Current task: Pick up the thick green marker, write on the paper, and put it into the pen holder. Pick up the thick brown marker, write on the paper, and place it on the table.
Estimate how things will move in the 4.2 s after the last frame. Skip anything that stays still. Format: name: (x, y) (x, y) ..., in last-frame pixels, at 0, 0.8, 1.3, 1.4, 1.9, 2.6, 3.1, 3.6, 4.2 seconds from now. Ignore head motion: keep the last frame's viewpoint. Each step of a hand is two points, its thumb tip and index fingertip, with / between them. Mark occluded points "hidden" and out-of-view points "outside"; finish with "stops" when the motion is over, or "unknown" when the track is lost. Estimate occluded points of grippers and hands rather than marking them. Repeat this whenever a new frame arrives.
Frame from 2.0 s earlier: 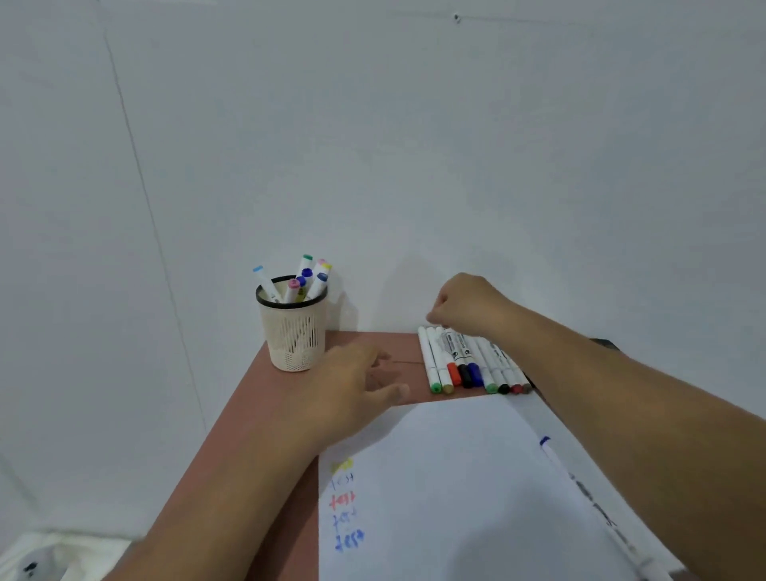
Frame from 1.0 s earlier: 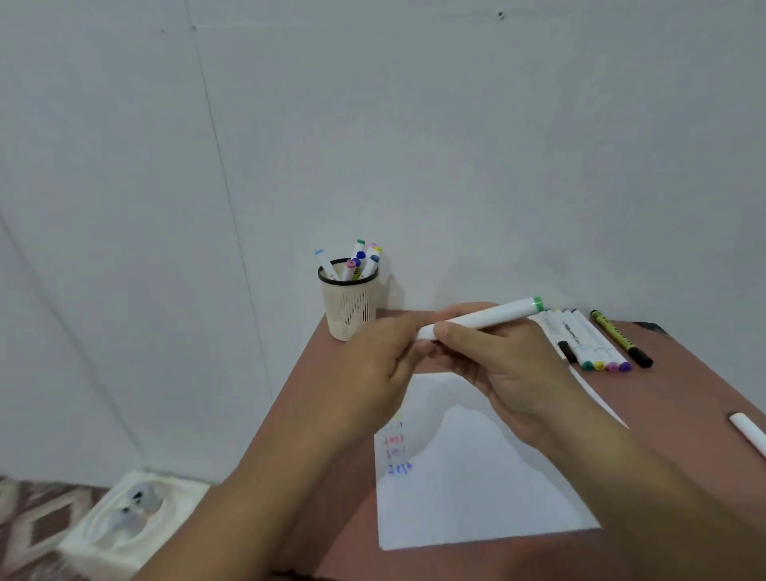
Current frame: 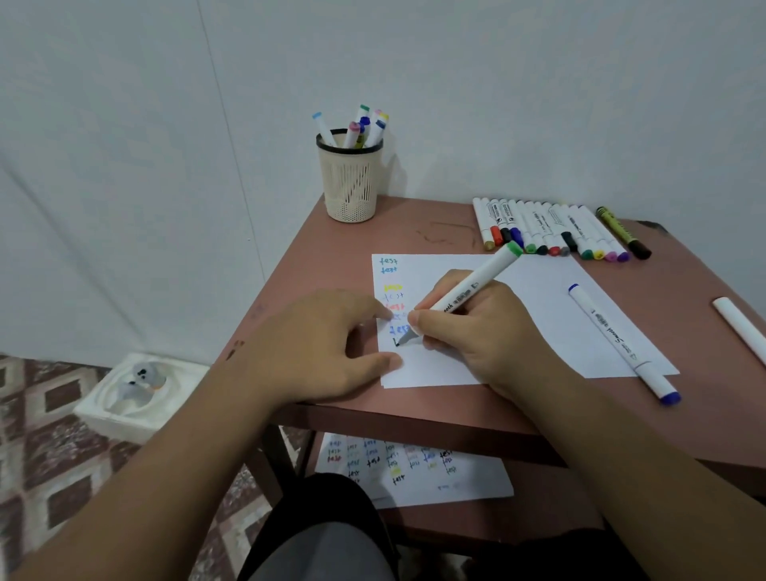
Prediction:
thick white marker with green end: (467, 289) (476, 285) (490, 277) (483, 281) (473, 293) (428, 30) (363, 110) (363, 118) (363, 118)
left hand: (399, 352)/(395, 306) (398, 354)/(392, 308) (387, 331)/(387, 240) (395, 334)/(391, 239) (429, 342)/(423, 242) (359, 167)/(356, 140) (363, 197)/(366, 186) (442, 219)/(430, 194) (447, 222)/(435, 206)
right hand: (414, 316)/(421, 318) (422, 310)/(431, 314) (429, 290)/(440, 282) (424, 294)/(438, 281) (418, 305)/(423, 286) (417, 54)/(458, 6) (359, 105)/(359, 122) (485, 165)/(489, 176) (473, 209)/(478, 204)

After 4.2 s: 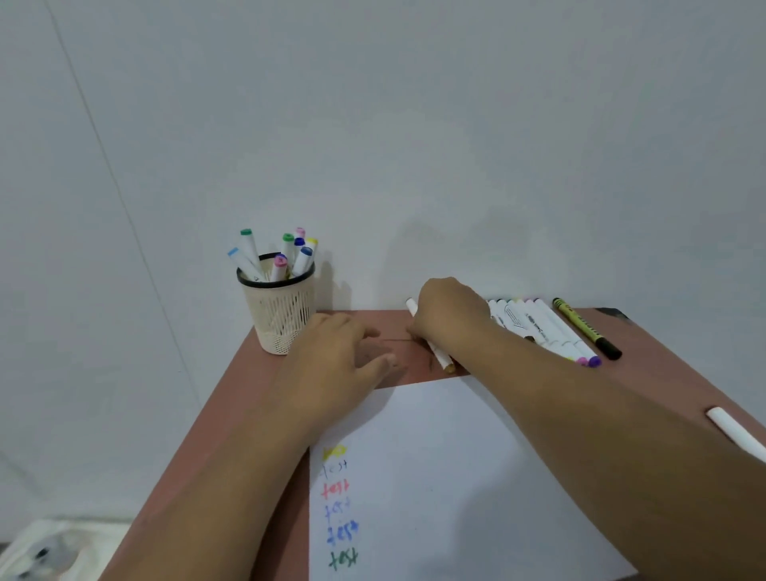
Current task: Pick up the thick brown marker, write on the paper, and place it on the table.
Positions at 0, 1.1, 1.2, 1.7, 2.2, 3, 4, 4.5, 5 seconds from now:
thick white marker with brown end: (432, 338) (424, 514) (424, 511) (412, 520) (426, 500) (440, 536) (625, 400) (725, 453) (751, 483)
thick white marker with blue ends: (624, 501) (624, 501) (624, 501) (624, 501) (624, 501) (624, 501) (624, 501) (672, 523) (712, 496)
left hand: (393, 353)/(379, 331) outside/(325, 540) outside/(337, 526) outside/(337, 518) outside/(336, 515) (298, 572)/(290, 439) (518, 486)/(518, 457) (706, 493)/(695, 472) (744, 483)/(719, 449)
right hand: (424, 322)/(428, 318) (357, 535)/(392, 499) (358, 536)/(390, 494) (357, 540)/(373, 552) (372, 527)/(387, 534) (358, 561)/(369, 534) (618, 409)/(611, 370) outside/(761, 452) outside

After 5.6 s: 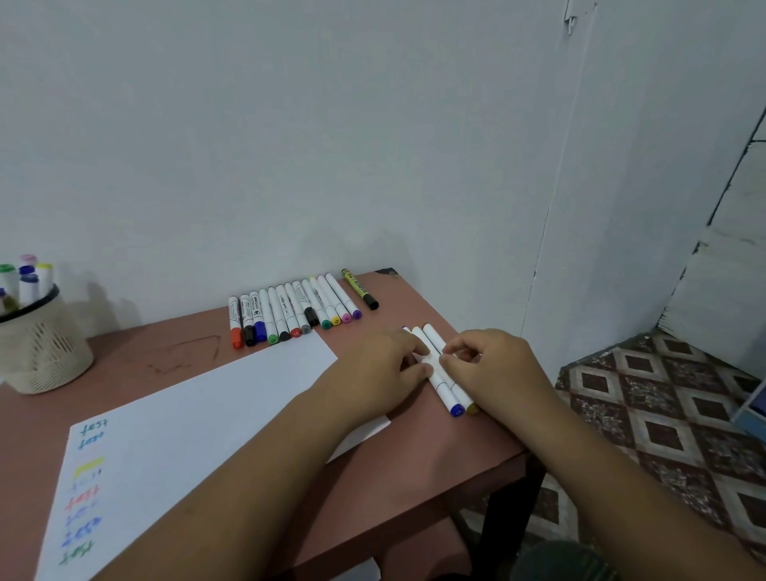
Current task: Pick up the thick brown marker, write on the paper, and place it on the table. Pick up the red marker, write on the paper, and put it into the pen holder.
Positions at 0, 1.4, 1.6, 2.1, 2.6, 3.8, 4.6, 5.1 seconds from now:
thick white marker with brown end: (444, 370) (457, 345) stops
thick white marker with blue ends: (433, 375) (449, 350) stops
red whiteboard marker: (235, 322) (217, 308) (178, 313) (83, 329) (126, 457) (136, 472) (132, 466) (107, 477)
left hand: (429, 362)/(426, 346) (123, 389)/(109, 403) (114, 374)/(102, 387) outside/(42, 341) outside/(44, 566) outside/(54, 564) (27, 566)/(7, 465) (58, 551)/(21, 471)
right hand: (444, 354)/(443, 353) (226, 314)/(223, 321) (183, 313)/(194, 315) (24, 371)/(11, 370) (54, 542)/(52, 518) (78, 533)/(76, 539) (70, 502)/(63, 496) (37, 523)/(41, 511)

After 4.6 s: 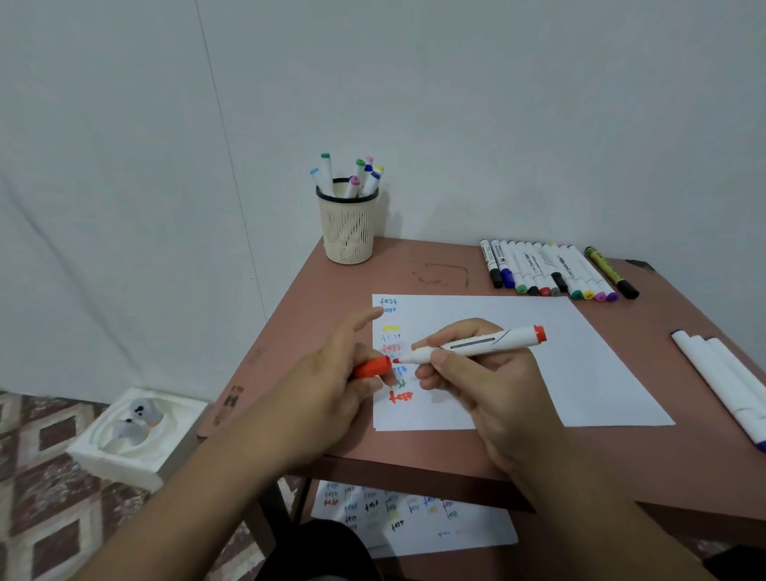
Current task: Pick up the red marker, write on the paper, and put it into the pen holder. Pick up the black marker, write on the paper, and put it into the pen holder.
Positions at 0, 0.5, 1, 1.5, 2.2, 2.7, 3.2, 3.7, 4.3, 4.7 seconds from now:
red whiteboard marker: (473, 346) (450, 346) (434, 152) (347, 173) (354, 176) stops
black whiteboard marker: (491, 264) (491, 264) (491, 264) (491, 264) (491, 264) (479, 257) (497, 207) (471, 332) (458, 365) (459, 364)
left hand: (374, 379)/(382, 306) (397, 381)/(421, 315) (376, 235)/(363, 219) (378, 258)/(367, 244) (427, 272)/(414, 241) (463, 285)/(449, 246) (458, 235)/(474, 238) (377, 392)/(386, 357) (384, 398)/(382, 376) (385, 396)/(383, 377)
right hand: (435, 352)/(428, 345) (416, 355)/(411, 348) (448, 133)/(450, 127) (348, 154)/(332, 141) (482, 198)/(475, 209) (483, 249)/(486, 253) (465, 232)/(465, 228) (443, 337)/(449, 331) (403, 392)/(416, 397) (413, 389)/(423, 394)

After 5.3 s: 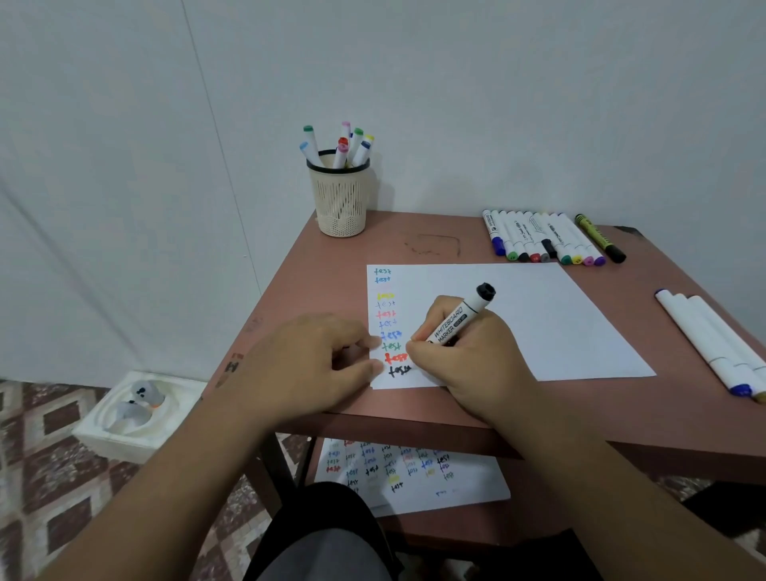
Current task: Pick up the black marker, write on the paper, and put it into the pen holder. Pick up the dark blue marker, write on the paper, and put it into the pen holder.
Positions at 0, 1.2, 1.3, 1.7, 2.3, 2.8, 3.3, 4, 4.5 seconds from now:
black whiteboard marker: (457, 321) (472, 300) (475, 294) (405, 68) (343, 151) stops
dark blue whiteboard marker: (493, 232) (493, 232) (493, 232) (493, 232) (493, 232) (493, 232) (477, 215) (475, 169) (446, 225)
left hand: (380, 359)/(383, 334) (408, 352)/(405, 265) (398, 340)/(408, 277) (349, 172)/(347, 146) (341, 208)/(339, 198) (463, 213)/(449, 184) (469, 238)/(456, 207) (442, 196)/(460, 168) (368, 252)/(391, 250)
right hand: (413, 345)/(423, 347) (437, 301)/(445, 295) (463, 285)/(456, 284) (400, 72)/(442, 3) (338, 132)/(340, 147) (488, 159)/(487, 170) (487, 220)/(487, 221) (444, 183)/(446, 179) (418, 247)/(419, 242)

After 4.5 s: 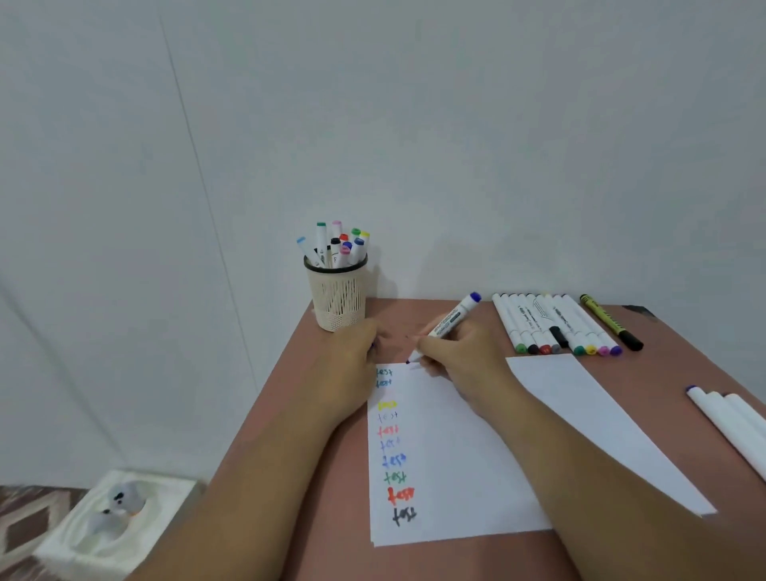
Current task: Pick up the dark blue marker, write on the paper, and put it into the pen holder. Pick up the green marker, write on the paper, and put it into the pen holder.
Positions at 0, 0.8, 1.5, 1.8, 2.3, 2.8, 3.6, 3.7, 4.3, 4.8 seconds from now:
dark blue whiteboard marker: (446, 326) (441, 332) (451, 324) (442, 327) (434, 335) (451, 262) (325, 258) stops
white marker with light green end: (510, 323) (510, 323) (510, 323) (510, 323) (510, 323) (510, 323) (510, 323) (510, 323) (510, 323) (486, 308)
left hand: (366, 355)/(390, 352) (376, 363)/(397, 361) (381, 359)/(387, 330) (390, 359)/(391, 321) (422, 379)/(404, 320) (428, 390)/(399, 313) (352, 313)/(337, 293) (366, 327)/(354, 302) (457, 363)/(443, 324) (456, 367)/(444, 330)
right hand: (418, 349)/(420, 345) (417, 348)/(421, 352) (416, 336)/(421, 335) (412, 337)/(420, 333) (404, 347)/(410, 337) (425, 277)/(484, 211) (322, 245)/(320, 248) (338, 241)/(333, 232) (524, 304)/(524, 321) (502, 310)/(504, 315)

